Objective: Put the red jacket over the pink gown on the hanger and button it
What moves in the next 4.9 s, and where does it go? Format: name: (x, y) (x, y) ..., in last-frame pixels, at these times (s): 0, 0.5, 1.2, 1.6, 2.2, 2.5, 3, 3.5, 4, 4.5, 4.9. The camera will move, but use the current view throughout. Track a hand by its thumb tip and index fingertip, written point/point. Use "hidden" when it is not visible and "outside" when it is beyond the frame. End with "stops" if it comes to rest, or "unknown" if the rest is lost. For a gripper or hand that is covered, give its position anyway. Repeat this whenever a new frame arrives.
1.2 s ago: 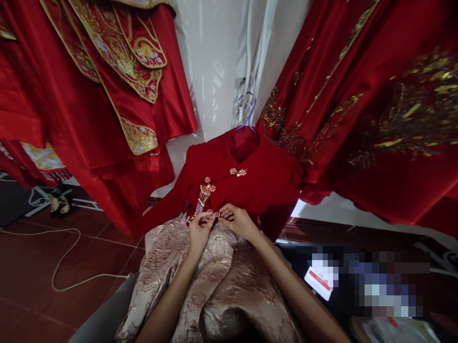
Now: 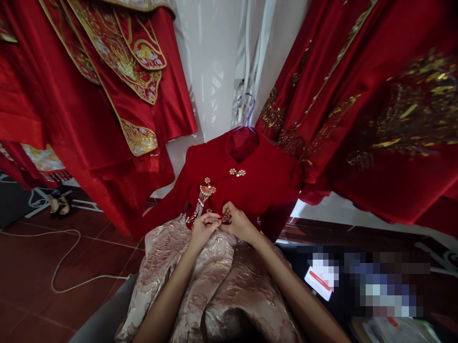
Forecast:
red jacket with flower buttons: (230, 186) (235, 187) (238, 190) (248, 191) (245, 193) (242, 197) (241, 152) (232, 166) (185, 203) stops
pink brocade gown: (218, 276) (218, 276) (218, 276) (218, 276) (218, 276) (218, 276) (218, 276) (221, 267) (223, 261) stops
left hand: (221, 220)/(220, 218) (212, 185)/(215, 184) (235, 182)/(236, 179) (243, 175)/(241, 172) (238, 174)/(244, 174) (225, 164)/(230, 157) (194, 155)/(195, 144) (188, 167)/(190, 166) (201, 157)/(201, 154) (195, 148)/(193, 156) (195, 168)/(194, 174)
right hand: (222, 225)/(224, 215) (235, 225)/(237, 219) (240, 232)/(242, 226) (244, 232)/(248, 226) (246, 181)/(250, 174) (234, 157)/(247, 152) (266, 157)/(278, 161) unknown

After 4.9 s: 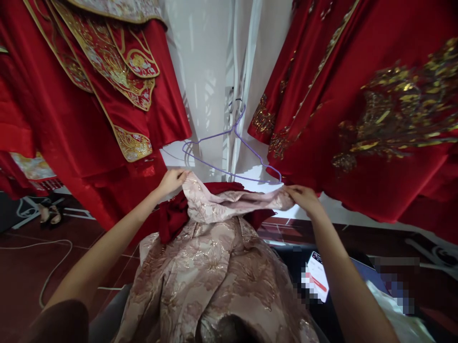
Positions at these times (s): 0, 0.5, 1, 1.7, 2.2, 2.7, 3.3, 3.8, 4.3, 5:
red jacket with flower buttons: (172, 215) (172, 215) (172, 215) (172, 215) (172, 215) (172, 215) (172, 215) (173, 219) (172, 213) (173, 201)
purple hanger: (234, 130) (234, 130) (234, 130) (236, 130) (242, 131) stops
left hand: (189, 173)/(188, 179) (230, 185)/(229, 188) (228, 188)/(224, 191) (243, 190)/(240, 192) (208, 166)/(210, 171) (178, 168)/(180, 174) (195, 153)/(197, 158) (187, 193)/(187, 182) (179, 188)/(179, 192) (187, 151)/(182, 150)
right hand: (284, 186)/(284, 189) (284, 190)/(283, 191) (292, 181)/(290, 182) (272, 154)/(272, 157) (272, 153)/(273, 156) (275, 153)/(277, 157) (274, 154)/(276, 159) stops

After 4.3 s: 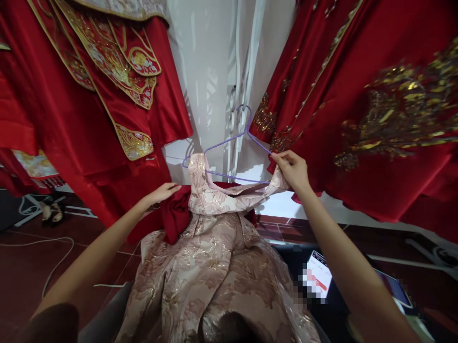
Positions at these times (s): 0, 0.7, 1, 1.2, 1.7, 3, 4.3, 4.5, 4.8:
red jacket with flower buttons: (174, 212) (175, 199) (182, 201) (193, 172) (198, 190) (219, 163) (225, 166) (226, 164) (229, 189)
pink brocade gown: (218, 265) (219, 265) (220, 265) (220, 263) (219, 264) (220, 278) stops
left hand: (180, 187)/(180, 191) (189, 150)/(184, 149) (216, 143)/(212, 143) (227, 140)/(226, 143) (224, 157)/(217, 154) (211, 156)/(209, 155) (219, 166)/(215, 162) (218, 170)/(215, 168) (231, 174)/(231, 173)

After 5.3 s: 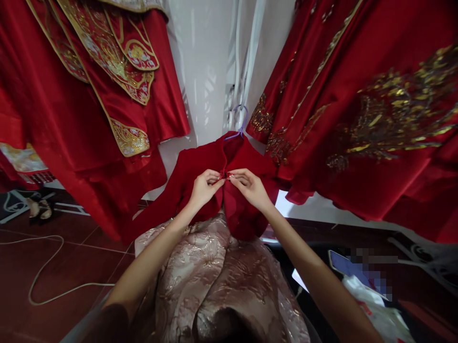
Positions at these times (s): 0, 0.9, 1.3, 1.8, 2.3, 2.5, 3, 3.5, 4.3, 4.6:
red jacket with flower buttons: (229, 192) (229, 194) (230, 194) (232, 196) (231, 195) (228, 190) (226, 188) (224, 183) stops
left hand: (225, 182)/(220, 178) (224, 185)/(227, 181) (229, 185)/(232, 183) (230, 185)/(230, 187) (233, 195)/(234, 184) (227, 206)/(226, 189) (215, 196)/(210, 186) (211, 196)/(209, 189) (214, 193)/(213, 191) (213, 196)/(214, 188)
right hand: (232, 181)/(231, 175) (232, 181)/(230, 176) (234, 182)/(232, 176) (233, 184)/(236, 171) (236, 188)/(240, 173) (243, 202)/(247, 190) (242, 208)/(244, 194) (220, 202)/(219, 195) (218, 195)/(214, 192) (219, 195)/(215, 193)

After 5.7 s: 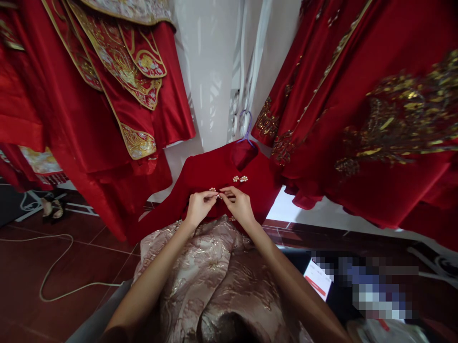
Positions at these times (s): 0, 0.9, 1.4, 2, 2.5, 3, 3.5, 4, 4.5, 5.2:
left hand: (217, 198)/(219, 194) (209, 209)/(203, 201) (198, 204)/(200, 208) (199, 210)/(198, 205) (206, 216)/(209, 214) (206, 218)/(208, 213) (198, 217)/(202, 208) (201, 212)/(202, 210) (204, 213)/(203, 210) (202, 216)/(202, 211)
right hand: (222, 195)/(221, 192) (231, 222)/(234, 213) (231, 222)/(235, 219) (231, 226)/(233, 219) (230, 229)/(232, 224) (228, 229)/(227, 222) (205, 226)/(205, 219) (204, 211)/(207, 209) stops

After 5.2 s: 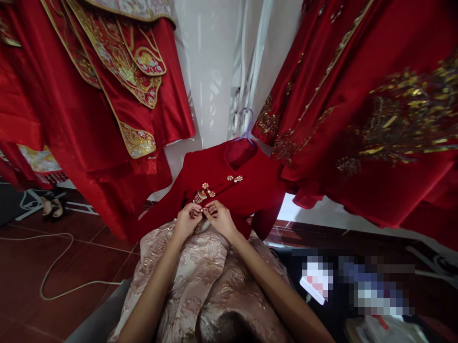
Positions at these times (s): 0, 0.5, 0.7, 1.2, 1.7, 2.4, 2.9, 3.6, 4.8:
red jacket with flower buttons: (229, 189) (231, 190) (230, 190) (231, 189) (231, 189) (232, 190) (237, 194) (235, 197) (232, 163)
left hand: (202, 215)/(202, 210) (204, 216)/(205, 211) (204, 215)/(204, 213) (207, 213)/(204, 214) (212, 193)/(213, 197) (219, 189)/(220, 195) (240, 179)/(237, 177) (238, 177)/(241, 181) (186, 161)/(188, 159)
right hand: (206, 213)/(207, 209) (217, 216)/(218, 209) (213, 219)/(213, 211) (211, 223)/(212, 212) (221, 224)/(226, 219) (219, 227)/(225, 220) (220, 229)/(226, 221) (249, 173)/(249, 183) (264, 157)/(268, 170)

